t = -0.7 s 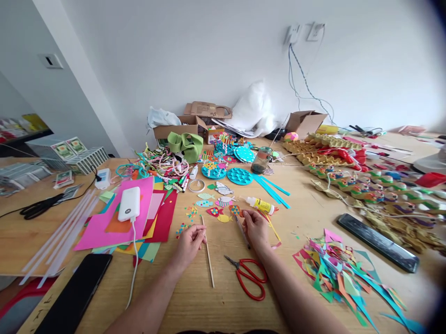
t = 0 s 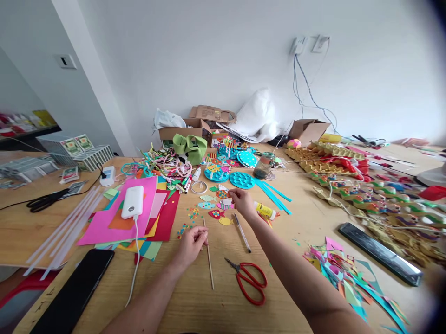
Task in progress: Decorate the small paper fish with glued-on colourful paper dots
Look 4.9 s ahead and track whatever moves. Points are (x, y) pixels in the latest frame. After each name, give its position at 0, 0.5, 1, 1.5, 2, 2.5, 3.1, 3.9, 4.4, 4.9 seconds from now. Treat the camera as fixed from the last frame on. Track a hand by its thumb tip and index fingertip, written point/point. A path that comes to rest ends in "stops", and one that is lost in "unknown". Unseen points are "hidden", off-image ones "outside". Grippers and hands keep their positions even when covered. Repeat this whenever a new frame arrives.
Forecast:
orange paper fish with colourful dots: (223, 194) (223, 185) (223, 187) (208, 220) (205, 228) stops
left hand: (209, 233)/(209, 232) (209, 234)/(209, 232) (209, 235)/(209, 233) (202, 225)/(202, 224) (202, 227)/(199, 229) stops
right hand: (229, 192)/(228, 195) (226, 183)/(228, 184) (227, 184)/(230, 186) (214, 214)/(214, 217) (234, 200)/(230, 200) (236, 201)/(234, 201) (230, 201)/(229, 197) (225, 200)/(227, 193) (228, 200)/(227, 193) (226, 199)/(224, 189)

